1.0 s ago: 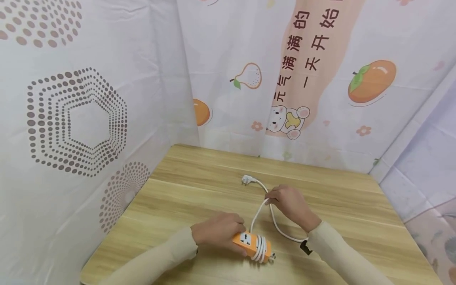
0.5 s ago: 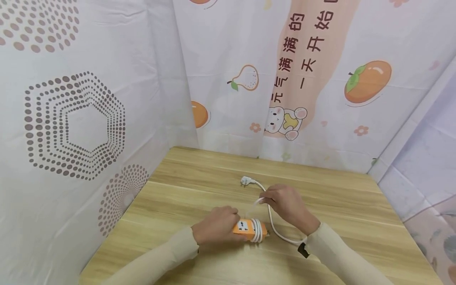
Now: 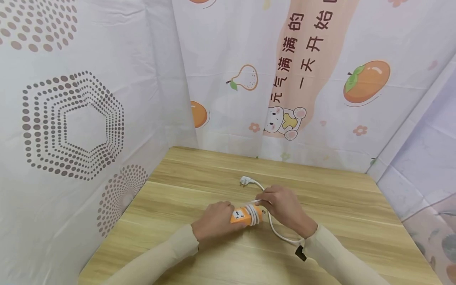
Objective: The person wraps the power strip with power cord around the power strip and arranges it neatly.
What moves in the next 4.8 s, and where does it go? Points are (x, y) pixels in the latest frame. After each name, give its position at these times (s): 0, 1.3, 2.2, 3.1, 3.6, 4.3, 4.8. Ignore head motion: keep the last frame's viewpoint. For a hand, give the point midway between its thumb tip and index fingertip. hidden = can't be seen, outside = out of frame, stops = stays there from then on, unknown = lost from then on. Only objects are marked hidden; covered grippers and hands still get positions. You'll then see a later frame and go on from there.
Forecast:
orange power strip with white cord: (246, 215) (240, 198) (241, 196) (242, 197) (245, 201) (250, 207) (250, 208)
left hand: (237, 225) (233, 209) (234, 207) (236, 207) (239, 211) (243, 215) (243, 217)
right hand: (255, 205) (256, 205) (256, 216) (250, 222) (247, 224) (247, 221) (250, 218)

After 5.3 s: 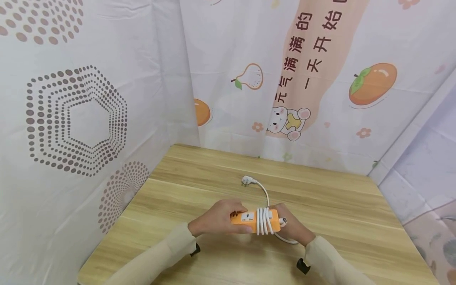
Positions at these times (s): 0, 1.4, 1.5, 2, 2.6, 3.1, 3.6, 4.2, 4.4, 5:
orange power strip with white cord: (256, 221) (254, 239) (254, 238) (254, 240) (254, 233) (253, 230) (249, 225) (247, 218) (246, 217) (242, 212)
left hand: (249, 228) (245, 244) (245, 243) (245, 244) (242, 239) (241, 236) (238, 233) (236, 225) (235, 223) (233, 218)

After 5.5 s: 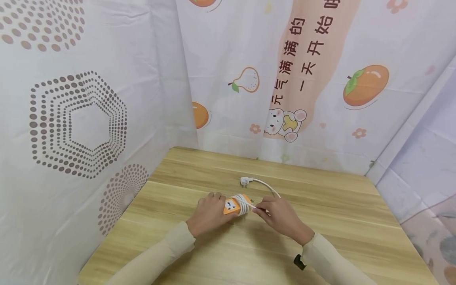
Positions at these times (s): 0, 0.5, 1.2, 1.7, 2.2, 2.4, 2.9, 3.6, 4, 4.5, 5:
orange power strip with white cord: (237, 205) (235, 200) (235, 198) (236, 198) (240, 199) (242, 201) (245, 204) (251, 210) (250, 213) (256, 234) (257, 246)
left hand: (228, 212) (227, 209) (227, 208) (228, 209) (234, 209) (236, 210) (240, 210) (246, 215) (245, 219) (248, 238) (247, 250)
right hand: (254, 214) (257, 217) (256, 221) (253, 226) (253, 228) (253, 229) (254, 230) (254, 232) (253, 227) stops

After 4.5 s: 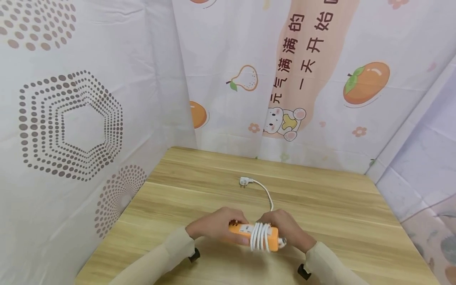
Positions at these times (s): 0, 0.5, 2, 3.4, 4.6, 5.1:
orange power strip with white cord: (255, 236) (256, 247) (250, 241) (243, 225) (238, 213) (236, 209)
left hand: (247, 240) (246, 252) (239, 247) (232, 231) (227, 220) (226, 215)
right hand: (258, 231) (255, 229) (253, 223) (252, 214) (255, 211) (256, 210)

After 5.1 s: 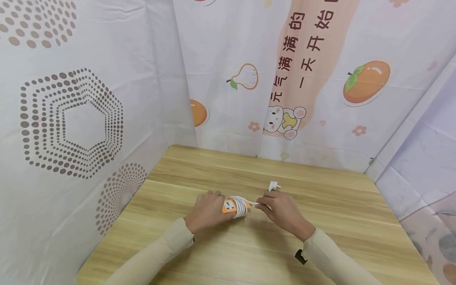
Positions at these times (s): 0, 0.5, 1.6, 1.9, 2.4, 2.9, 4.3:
orange power strip with white cord: (236, 207) (232, 201) (234, 193) (233, 193) (235, 194) (236, 197) (242, 203)
left hand: (226, 213) (222, 209) (226, 203) (226, 203) (228, 204) (229, 205) (235, 211)
right hand: (256, 208) (254, 209) (251, 213) (250, 216) (248, 219) (247, 221) (248, 224)

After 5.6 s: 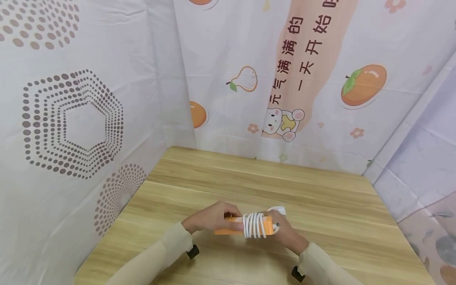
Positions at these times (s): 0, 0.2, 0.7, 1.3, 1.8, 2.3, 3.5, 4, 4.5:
orange power strip with white cord: (249, 226) (250, 230) (252, 241) (253, 249) (252, 250) (250, 248) (249, 249) (251, 232) (247, 221)
left hand: (242, 229) (242, 234) (242, 244) (241, 251) (239, 252) (237, 251) (235, 252) (243, 235) (242, 227)

